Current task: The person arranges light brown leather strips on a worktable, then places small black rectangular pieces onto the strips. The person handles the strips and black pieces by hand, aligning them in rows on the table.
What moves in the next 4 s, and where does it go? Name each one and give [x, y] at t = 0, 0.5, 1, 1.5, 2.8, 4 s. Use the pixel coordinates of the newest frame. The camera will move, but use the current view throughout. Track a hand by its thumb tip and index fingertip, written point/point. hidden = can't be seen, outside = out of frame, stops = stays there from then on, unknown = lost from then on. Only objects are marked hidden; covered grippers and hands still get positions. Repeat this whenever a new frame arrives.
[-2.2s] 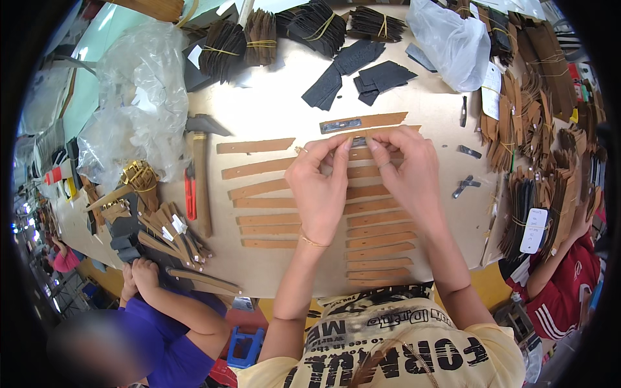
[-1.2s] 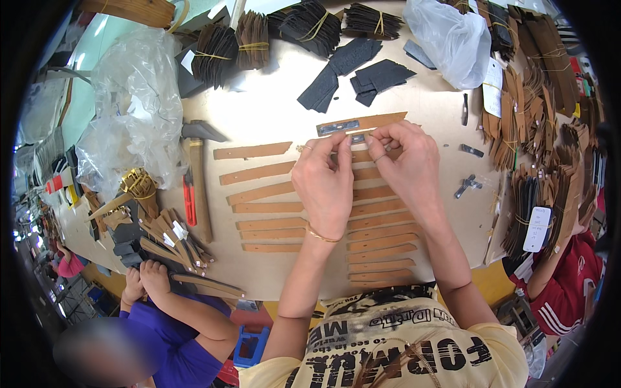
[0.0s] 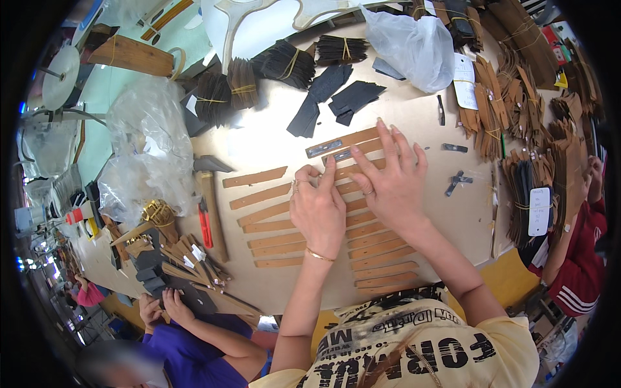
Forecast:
small black rectangular piece: [463, 179] [463, 179] [463, 179] [456, 176] [343, 175] [340, 174]
left hand: [329, 183]/[332, 160] [322, 173]/[321, 156] [447, 218]/[452, 208] [439, 176]/[437, 169] [333, 177]/[329, 178] [328, 178]/[322, 168]
right hand: [354, 173]/[355, 149] [429, 157]/[434, 141] [509, 190]/[512, 183] [485, 158]/[489, 153] [358, 172]/[365, 171] [358, 170]/[365, 169]

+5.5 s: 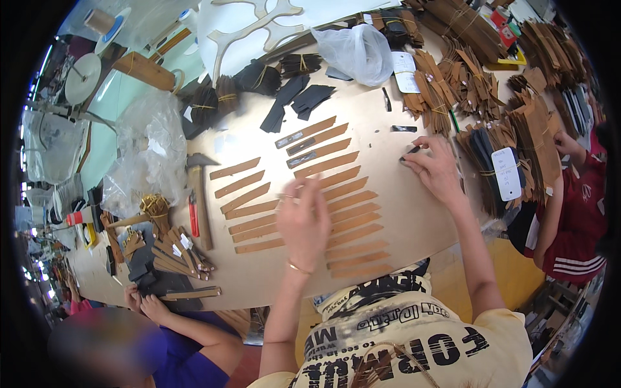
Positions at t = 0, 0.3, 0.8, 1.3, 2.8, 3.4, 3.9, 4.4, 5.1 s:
small black rectangular piece: [404, 128] [404, 128] [397, 125] [383, 155] [373, 159] [384, 164] [386, 161] [441, 140] [430, 153]
small black rectangular piece: hidden hidden hidden hidden [429, 144] [409, 145] stops
small black rectangular piece: [410, 152] [394, 184] hidden hidden [429, 156] stops
left hand: [316, 192]/[317, 176] [377, 196]/[375, 179] [368, 188]/[369, 177] [381, 164]/[378, 156] [359, 158]/[361, 156] [380, 177]/[381, 162] [382, 171]/[382, 162] [310, 180]/[315, 171] [415, 185]/[419, 176]
right hand: [408, 166]/[411, 153] [397, 185]/[396, 180] [403, 133]/[403, 125] [393, 163]/[392, 155] [435, 147]/[436, 145] [394, 173]/[393, 164] [396, 172]/[395, 166] [448, 145]/[448, 142] [431, 159]/[435, 143]

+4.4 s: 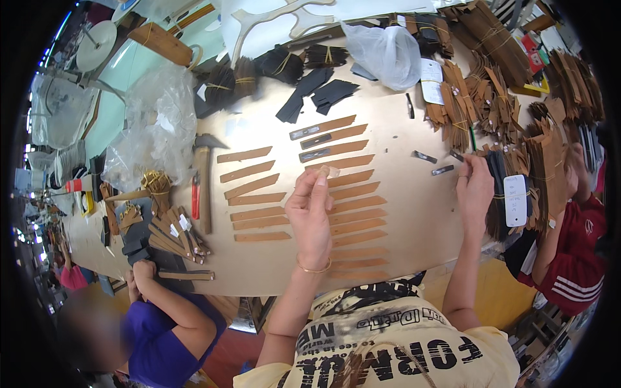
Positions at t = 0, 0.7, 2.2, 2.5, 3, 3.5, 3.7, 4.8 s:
small black rectangular piece: [457, 155] [445, 167] [348, 204] [333, 184] [330, 173] [330, 173] [329, 173] [324, 170]
left hand: [322, 177]/[328, 169] [425, 196]/[429, 188] [334, 206]/[338, 202] [324, 187]/[324, 184] [318, 173]/[314, 171] [318, 174]/[314, 171] [318, 174]/[314, 170] [306, 191]/[314, 171]
right hand: [463, 161]/[463, 158] [444, 172]/[451, 157] [345, 215]/[349, 197] [338, 185]/[341, 181] [338, 174]/[343, 173] [338, 175]/[343, 173] unknown

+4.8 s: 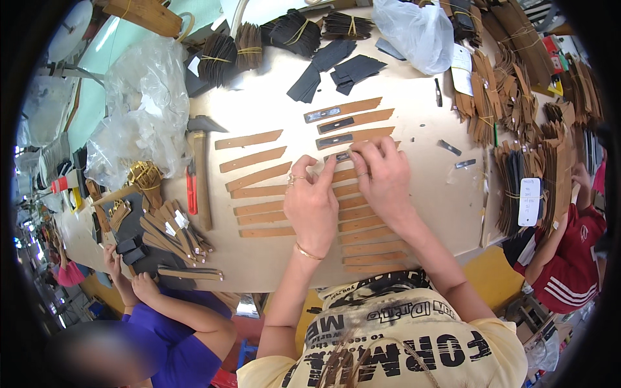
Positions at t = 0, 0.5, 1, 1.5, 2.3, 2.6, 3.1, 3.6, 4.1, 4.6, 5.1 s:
small black rectangular piece: [449, 147] [448, 147] [447, 147] [424, 231] [346, 184] [343, 176] stops
left hand: [320, 179]/[329, 159] [308, 182]/[320, 154] [378, 197]/[385, 179] [407, 235]/[409, 226] [336, 184]/[331, 186] [334, 177]/[329, 183] [334, 178]/[329, 183] [322, 193]/[328, 173] [319, 196]/[328, 174] outside unknown
right hand: [356, 156]/[354, 148] [428, 159]/[431, 144] [445, 149]/[446, 145] [420, 219]/[402, 219] [359, 182]/[355, 162] [356, 172]/[356, 155] [356, 172]/[358, 156] [353, 172]/[353, 156] [356, 190]/[359, 165] [468, 176]/[471, 168] [458, 171]/[457, 159]

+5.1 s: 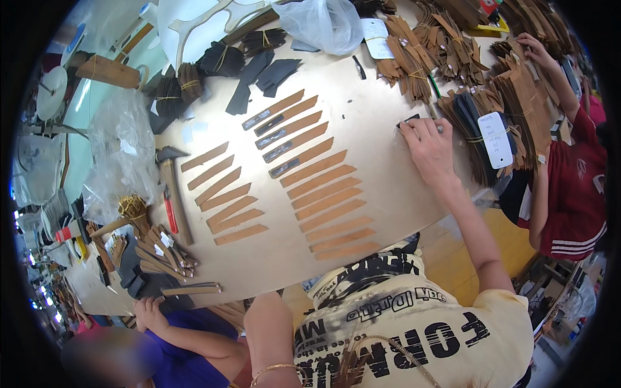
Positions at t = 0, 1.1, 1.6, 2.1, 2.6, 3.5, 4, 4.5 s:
small black rectangular piece: [408, 121] [380, 136] [366, 143] [363, 144] [325, 153] [297, 197] [294, 176] [292, 177]
right hand: [411, 136]/[405, 125] [389, 141]/[391, 134] [374, 153]/[370, 145] [373, 157]/[372, 147] [411, 130]/[415, 126] [318, 194]/[311, 177] [317, 175]/[317, 154] [318, 177]/[318, 154]

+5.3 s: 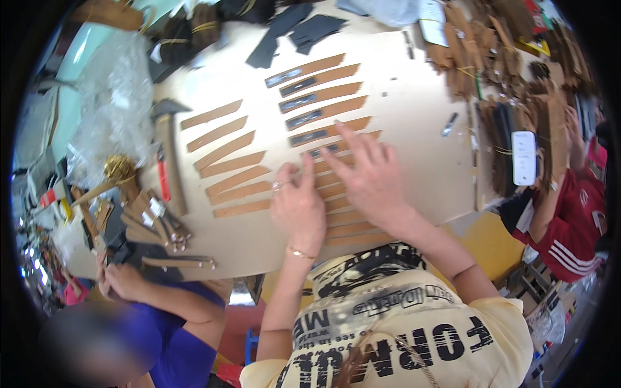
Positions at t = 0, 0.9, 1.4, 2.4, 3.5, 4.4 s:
small black rectangular piece: [449, 124] [451, 119] [467, 132] [465, 134] [408, 156] [383, 163]
left hand: [302, 183]/[308, 154] [388, 174]/[400, 154] [456, 146]/[456, 133] [447, 144]/[448, 132] [383, 169]/[388, 160] [364, 188]/[372, 168]
right hand: [349, 168]/[329, 149] [450, 138]/[456, 120] [464, 150]/[488, 147] [452, 148]/[476, 160] [456, 143]/[457, 136] [382, 187]/[380, 176]

